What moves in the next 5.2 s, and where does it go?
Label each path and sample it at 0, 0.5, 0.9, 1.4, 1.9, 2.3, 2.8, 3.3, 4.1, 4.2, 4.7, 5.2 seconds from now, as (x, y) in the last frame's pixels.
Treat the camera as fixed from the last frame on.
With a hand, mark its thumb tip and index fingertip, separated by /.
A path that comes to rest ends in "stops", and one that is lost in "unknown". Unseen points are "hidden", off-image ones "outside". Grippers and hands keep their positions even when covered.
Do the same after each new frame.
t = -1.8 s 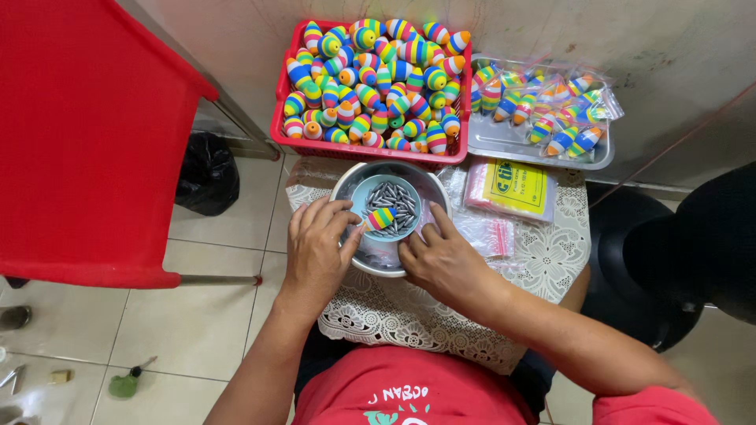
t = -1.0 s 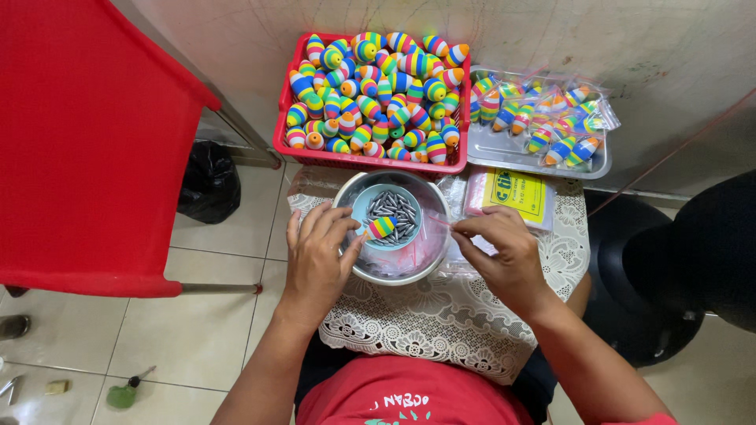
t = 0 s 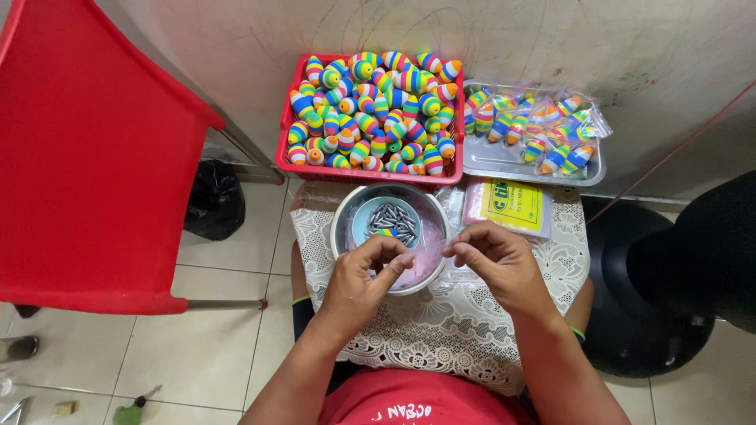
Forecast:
small clear zip bag: (428, 250) (429, 242) (420, 229) (417, 228) (420, 207) (428, 211) (444, 229) (447, 229) (432, 243) (430, 240) (437, 249) (428, 242)
left hand: (411, 257)/(411, 258) (399, 230)/(411, 240) (376, 227)/(388, 213) (393, 229)/(402, 228) (352, 219)/(362, 212) (364, 227)/(366, 204) (471, 266)/(458, 207) (445, 241)/(439, 242) (400, 264)/(396, 206) (391, 270)/(412, 217) (428, 250)/(430, 253) (392, 235)/(397, 238)
right hand: (453, 247)/(455, 243) (453, 236)/(455, 234) (452, 224)/(450, 221) (442, 224)/(437, 221) (460, 203)/(456, 200) (472, 208)/(471, 222) (469, 212)/(491, 258) (557, 230)/(503, 222) (470, 243)/(482, 227) (469, 240)/(479, 224) (458, 256)/(460, 245) (459, 269)/(447, 254)

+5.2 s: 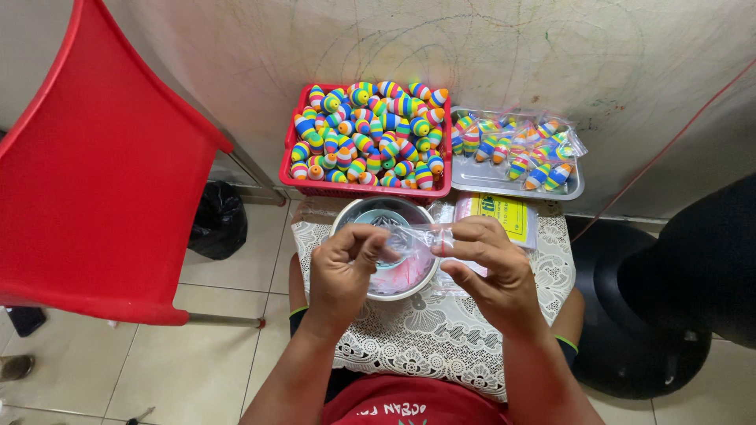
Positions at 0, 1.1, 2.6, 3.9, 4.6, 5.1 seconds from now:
rainbow-striped fishing float: hidden hidden hidden (418, 224) (409, 236) (400, 233)
small clear zip bag: (416, 240) (409, 235) (354, 228) (397, 239) (412, 234) (408, 233)
left hand: (384, 234)/(389, 238) (425, 241)/(420, 220) (373, 238)/(353, 209) (427, 242)/(411, 209) (419, 248)/(387, 203) (416, 249)/(388, 202)
right hand: (443, 263)/(433, 250) (417, 254)/(404, 240) (371, 243)/(377, 242) (418, 232)/(439, 214) (426, 237)/(429, 239) (435, 235)/(425, 242)

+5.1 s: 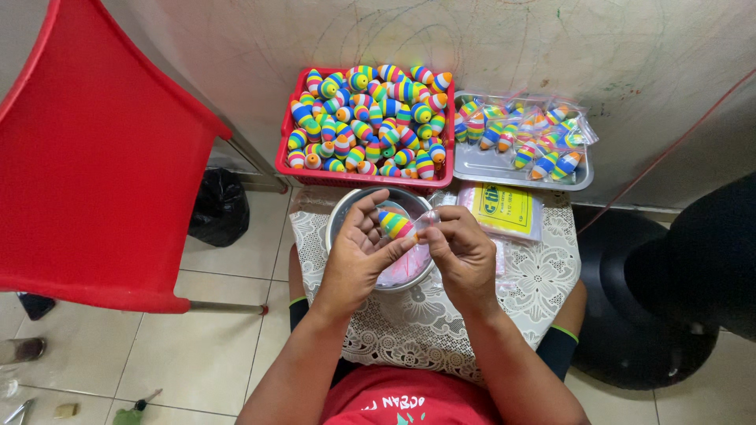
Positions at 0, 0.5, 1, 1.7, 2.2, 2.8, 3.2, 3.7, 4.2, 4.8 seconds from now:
rainbow-striped fishing float: (397, 226) (381, 224) (409, 242) (415, 235) (417, 232) (411, 237) (409, 244) (396, 256) stops
small clear zip bag: (405, 226) (397, 224) (411, 230) (415, 225) (416, 224) (414, 231) (413, 237) (403, 251) stops
left hand: (414, 243)/(386, 193) (404, 233)/(384, 194) (413, 233)/(414, 227) (423, 227)/(420, 222) (420, 226)/(408, 213) (408, 216)/(408, 214) (419, 230)/(418, 228) (420, 241)/(419, 242) (415, 246)/(414, 247) (411, 239)/(410, 242)
right hand: (433, 229)/(423, 236) (414, 234)/(412, 241) (422, 232)/(419, 231) (429, 230)/(439, 215) (428, 224)/(425, 220) (428, 230)/(425, 224) (422, 236)/(422, 231) (418, 247)/(418, 242) (419, 247)/(420, 252) (416, 249)/(423, 259)

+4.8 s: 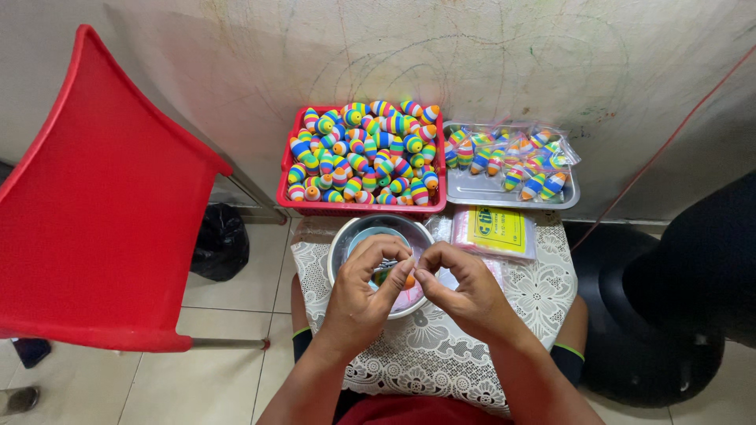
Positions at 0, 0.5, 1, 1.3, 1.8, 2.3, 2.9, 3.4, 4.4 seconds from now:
rainbow-striped fishing float: (395, 279) (398, 254) (399, 245) (403, 243) (410, 256) (547, 162) (496, 177) hidden hidden
small clear zip bag: (402, 273) (406, 254) (408, 243) (411, 241) (419, 252) (550, 159) (499, 171) hidden hidden
left hand: (409, 262)/(408, 266) (410, 244)/(408, 249) (404, 232)/(406, 239) (406, 232)/(406, 238) (425, 249)/(422, 237) (372, 263)/(366, 241) (365, 270)/(359, 247) stops
right hand: (415, 272)/(422, 281) (422, 266)/(424, 272) (422, 263)/(425, 268) (427, 258)/(430, 270) (431, 259)/(421, 258) (563, 159)/(563, 158) (503, 162)/(506, 156) (491, 180)/(492, 180) (489, 179)/(494, 176)

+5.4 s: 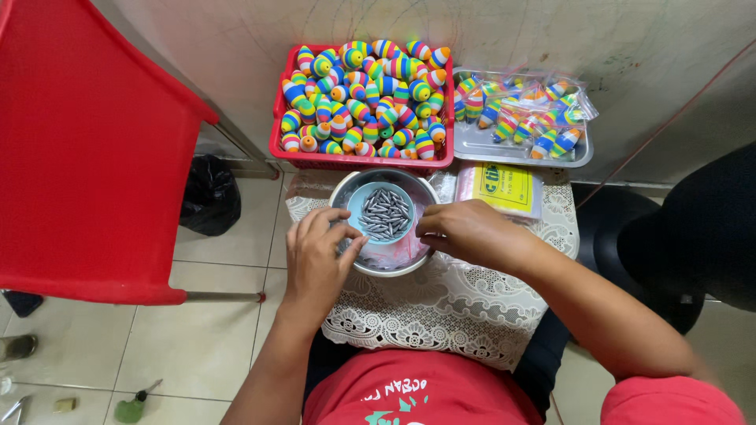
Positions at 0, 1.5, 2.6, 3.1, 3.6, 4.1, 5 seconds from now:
small clear zip bag: hidden (425, 204) (395, 200) (386, 193) (380, 185) (396, 190) (396, 200)
left hand: (365, 239)/(358, 242) (367, 239)/(352, 240) (375, 204)/(377, 206) (356, 188)/(364, 192) (354, 207)/(339, 174) (403, 203)/(390, 188) (367, 202)/(368, 208)
right hand: (425, 239)/(422, 242) (440, 196)/(443, 196) (418, 191)/(415, 186) (411, 187)/(408, 184) (409, 176)/(411, 203) (438, 182)/(442, 159) (421, 200)/(414, 202)

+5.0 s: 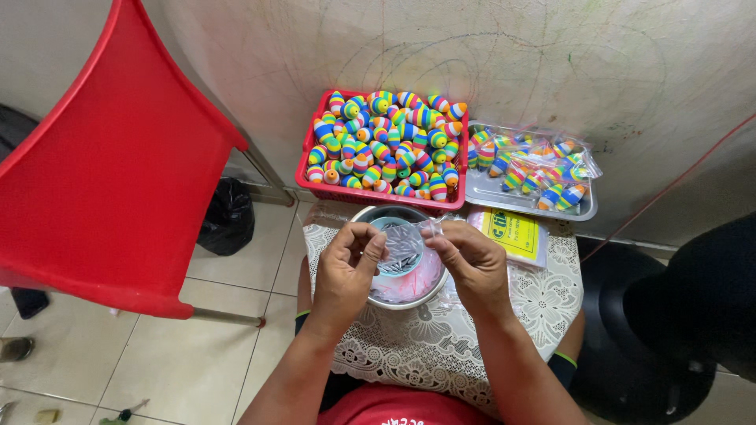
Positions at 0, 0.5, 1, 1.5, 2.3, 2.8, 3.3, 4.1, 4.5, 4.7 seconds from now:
small clear zip bag: (409, 236) (400, 248) (395, 257) (387, 257) (373, 263) (365, 255) (382, 210) (427, 236) (421, 236) (419, 239)
rainbow-striped fishing float: (424, 118) (424, 118) (424, 118) (424, 118) (424, 118) (418, 117) (428, 181) (438, 234) (418, 238) (416, 241)
left hand: (382, 235)/(382, 241) (413, 269)/(402, 229) (406, 268)/(407, 239) (402, 265)/(398, 238) (392, 269)/(386, 246) (387, 261)/(377, 236) (406, 217)/(381, 188) (453, 247)/(446, 213) (433, 250)/(402, 211) (437, 253)/(414, 218)
right hand: (433, 238)/(425, 239) (402, 269)/(396, 243) (402, 266)/(392, 252) (401, 271)/(391, 261) (447, 113)/(444, 107) (427, 124)/(422, 105) (426, 194)/(442, 156) (435, 235)/(455, 227) (447, 237)/(442, 243) (445, 246)/(443, 235)

